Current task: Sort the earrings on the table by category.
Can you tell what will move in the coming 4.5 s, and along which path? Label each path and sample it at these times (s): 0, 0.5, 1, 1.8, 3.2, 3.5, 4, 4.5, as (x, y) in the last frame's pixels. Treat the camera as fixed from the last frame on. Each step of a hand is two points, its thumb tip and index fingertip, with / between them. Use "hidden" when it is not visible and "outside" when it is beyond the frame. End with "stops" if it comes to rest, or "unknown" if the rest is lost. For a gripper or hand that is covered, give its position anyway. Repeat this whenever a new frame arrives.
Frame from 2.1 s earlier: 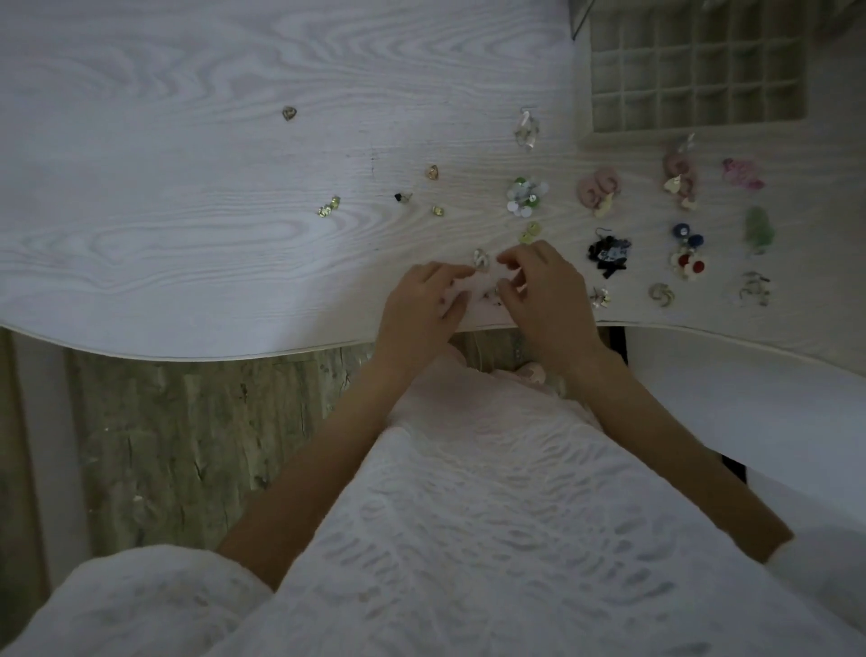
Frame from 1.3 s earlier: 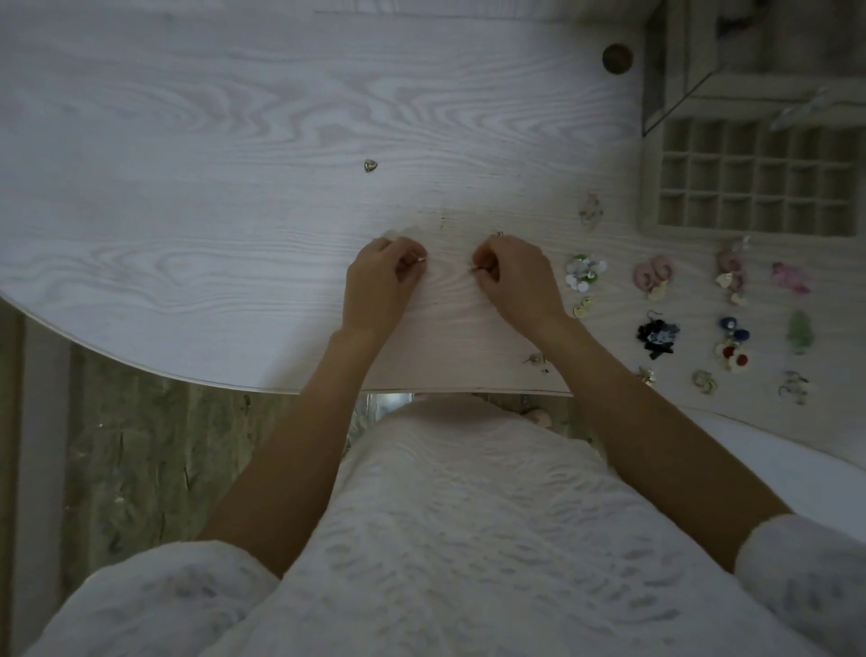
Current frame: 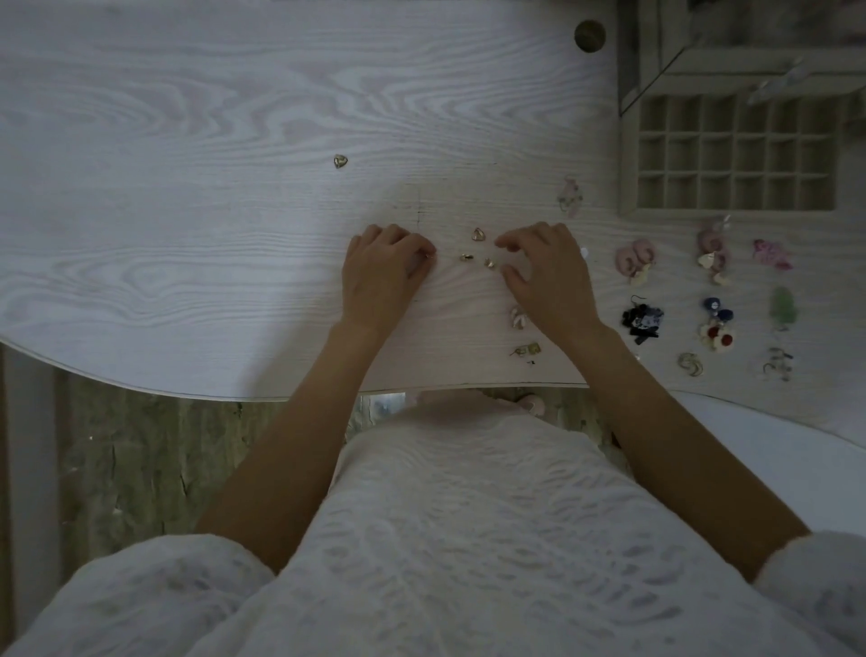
gold heart earring: (340, 160) (340, 160) (340, 160) (340, 160) (340, 160) (340, 160) (340, 160) (423, 172)
gold heart earring: (478, 234) (478, 234) (478, 234) (478, 234) (474, 231) (476, 235) (477, 227) (508, 225)
small gold earring: (432, 253) (480, 289) (585, 366) (585, 365) hidden hidden hidden hidden
small gold earring: (490, 264) (516, 279) (596, 367) (594, 368) hidden hidden hidden hidden
left hand: (430, 254)/(427, 253) (473, 290)/(472, 289) (572, 370)/(571, 359) (570, 369)/(577, 359) (399, 277)/(397, 258) (402, 272)/(402, 264) (354, 187)/(341, 163) (416, 178)/(421, 169)
right hand: (507, 263)/(501, 244) (517, 279)/(516, 280) (592, 366)/(600, 369) (586, 369)/(587, 363) (477, 230)/(474, 226) (480, 229)/(479, 233) (483, 224)/(484, 230) (514, 225)/(508, 226)

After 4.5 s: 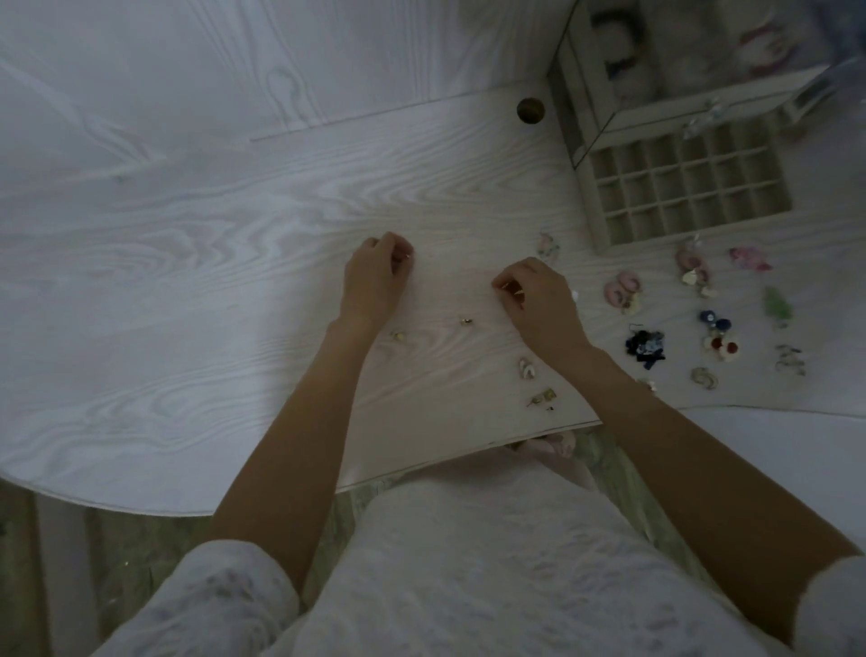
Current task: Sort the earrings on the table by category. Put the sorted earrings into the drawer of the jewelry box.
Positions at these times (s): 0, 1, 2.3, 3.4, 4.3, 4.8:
gold heart earring: (409, 255) (506, 274) stops
gold heart earring: (497, 286) (514, 276) stops
round gold stud earring: (399, 336) (399, 336) (455, 319) (504, 320) stops
round gold stud earring: (465, 320) hidden (518, 311) (509, 317) stops
dusty pink and cream earring: (690, 268) (690, 268) (690, 268) (690, 268) (695, 267) (658, 236)
dusty pink and cream earring: (702, 278) (702, 278) (702, 278) (702, 278) (715, 269) (737, 245)
left hand: (404, 261)/(407, 252) (500, 276)/(507, 269) (453, 328)/(454, 321) (499, 340)/(493, 323) (695, 268)/(689, 255) (664, 250)/(657, 233)
right hand: (502, 285)/(497, 286) (514, 273)/(515, 265) (522, 313)/(522, 312) (582, 325)/(571, 310) (729, 271)/(715, 258) (733, 244)/(730, 243)

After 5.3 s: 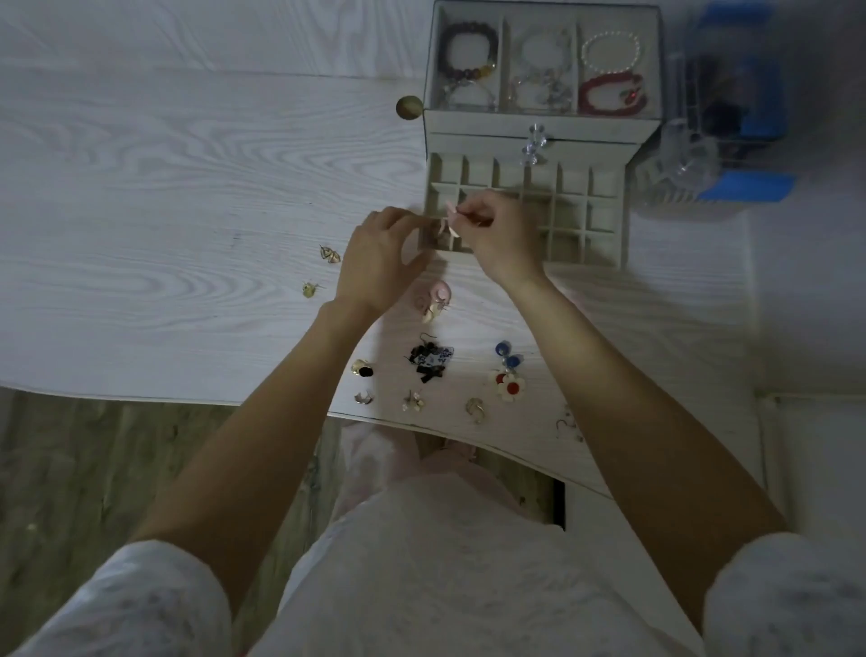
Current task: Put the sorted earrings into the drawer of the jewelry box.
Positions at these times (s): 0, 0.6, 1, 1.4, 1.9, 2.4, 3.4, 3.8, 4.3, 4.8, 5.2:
dusty pink and cream earring: (453, 217) (428, 234) (442, 235) stops
bright pink earring: (568, 304) (568, 304) (568, 304) (558, 304) (544, 303) (475, 236) (466, 240) stops
bright pink earring: (576, 313) (576, 313) (576, 313) (579, 310) (582, 305) (524, 238) (474, 242) stops
pink hoop earring with cream charm: (425, 301) (425, 301) (425, 301) (425, 301) (425, 301) (425, 301) (425, 301) (429, 296) (432, 293) (500, 238) (500, 241)
pink hoop earring with cream charm: (440, 295) (440, 295) (440, 295) (440, 295) (440, 295) (440, 295) (440, 295) (444, 294) (485, 294) (533, 229) (504, 230)
left hand: (427, 252)/(423, 224) (422, 247)/(421, 228) (423, 245)/(426, 229) (545, 310)/(564, 285) (536, 314)/(537, 309) (467, 231)/(469, 224) (417, 235)/(423, 235) (419, 307)/(421, 284) (432, 301)/(435, 282) (503, 251)/(498, 228) (485, 242)/(482, 229)
right hand: (450, 213)/(455, 214) (426, 224)/(434, 208) (477, 256)/(466, 246) (567, 303)/(569, 282) (573, 308)/(579, 301) (523, 236)/(524, 235) (482, 222)/(480, 214) (439, 303)/(433, 271) (482, 292)/(482, 293) (526, 231)/(533, 229) (498, 224)/(513, 218)

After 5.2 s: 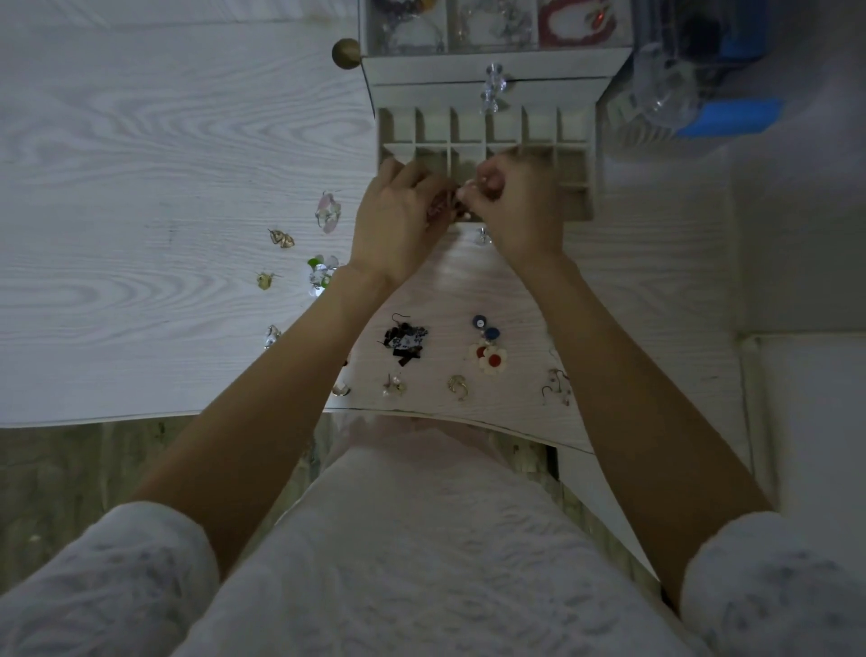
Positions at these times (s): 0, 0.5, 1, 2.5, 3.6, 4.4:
blue, red and white flower earring: (482, 341) (482, 341) (482, 341) (493, 245) (500, 202) (507, 206)
blue, red and white flower earring: (494, 350) (494, 350) (494, 350) (534, 294) (506, 201) (516, 193)
left hand: (450, 207)/(445, 192) (449, 212)/(445, 201) (459, 282)/(473, 269) (496, 258)/(492, 229) (485, 204)/(483, 191) (481, 227)/(494, 205)
right hand: (462, 186)/(478, 175) (482, 194)/(480, 192) (522, 285)/(518, 270) (516, 294)/(528, 282) (518, 196)/(511, 195) (532, 195)/(518, 177)

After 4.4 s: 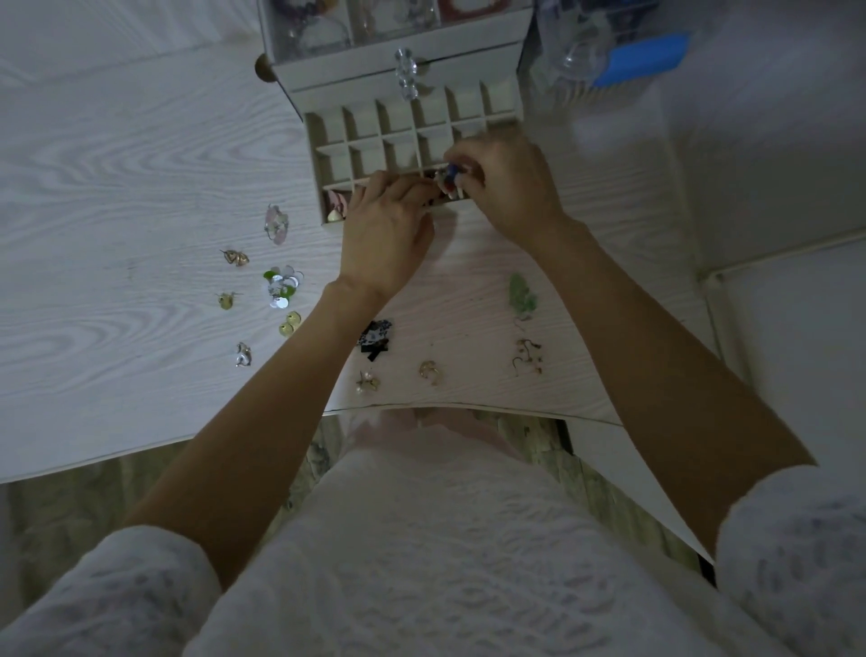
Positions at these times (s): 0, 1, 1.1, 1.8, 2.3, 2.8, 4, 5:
green leaf earring: (520, 299) (490, 275) (488, 273) (486, 276) (483, 269) (477, 174) (472, 181) (472, 181)
green leaf earring: (524, 291) (509, 274) (508, 271) (511, 256) (518, 250) (544, 227) (480, 179) (480, 179)
thin wire dangle earring: (521, 356) (521, 356) (521, 356) (521, 356) (521, 356) (521, 356) (521, 356) (499, 287)
thin wire dangle earring: (534, 356) (534, 356) (534, 356) (534, 356) (534, 356) (534, 356) (534, 356) (553, 320)
left hand: (423, 213)/(432, 189) (471, 268)/(466, 267) (469, 270)/(467, 265) (461, 277)/(457, 270) (463, 260)/(466, 257) (468, 174)/(469, 168) (459, 317)/(462, 290) (483, 286)/(493, 276)
right hand: (467, 172)/(451, 157) (517, 273)/(525, 270) (518, 272)/(525, 270) (521, 247)/(528, 253) (527, 259)/(525, 253) (554, 218)/(545, 215) (553, 331)/(543, 308) (559, 322)/(555, 314)

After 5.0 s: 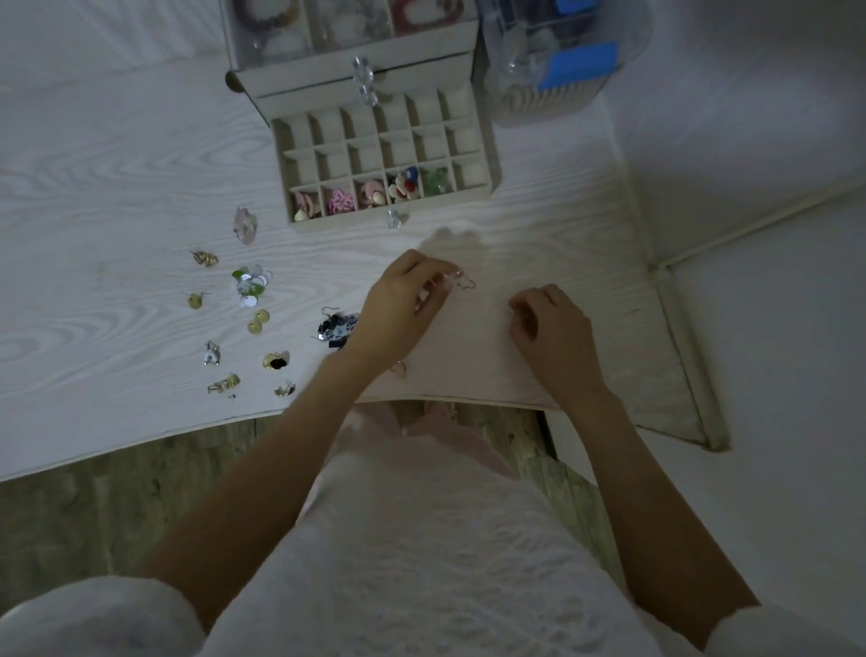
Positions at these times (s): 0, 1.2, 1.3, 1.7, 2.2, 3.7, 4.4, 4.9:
thin wire dangle earring: (459, 280) (469, 181) (469, 179) hidden hidden (467, 177) stops
thin wire dangle earring: (514, 313) (485, 152) (484, 153) (475, 171) hidden (475, 175) stops
pair of pearl stud earrings: (336, 372) (336, 372) (336, 372) (336, 372) (336, 372) (334, 378) (279, 166) (304, 177)
pair of small metal hoop earrings: (399, 368) (399, 368) (399, 368) (399, 368) (399, 368) (401, 352) (362, 216) (330, 158)
left hand: (443, 280)/(453, 270) (472, 182)/(468, 181) (471, 181)/(467, 175) (446, 195)/(449, 191) (434, 203)/(431, 195) (338, 381)/(334, 374) (282, 170)/(284, 163) (294, 203)/(282, 181)
right hand: (519, 315)/(515, 307) (497, 158)/(494, 153) (494, 158)/(493, 156) (475, 174)/(482, 153) (473, 188)/(465, 179) (400, 359)/(393, 351) (354, 224)/(348, 199) (330, 167)/(321, 148)

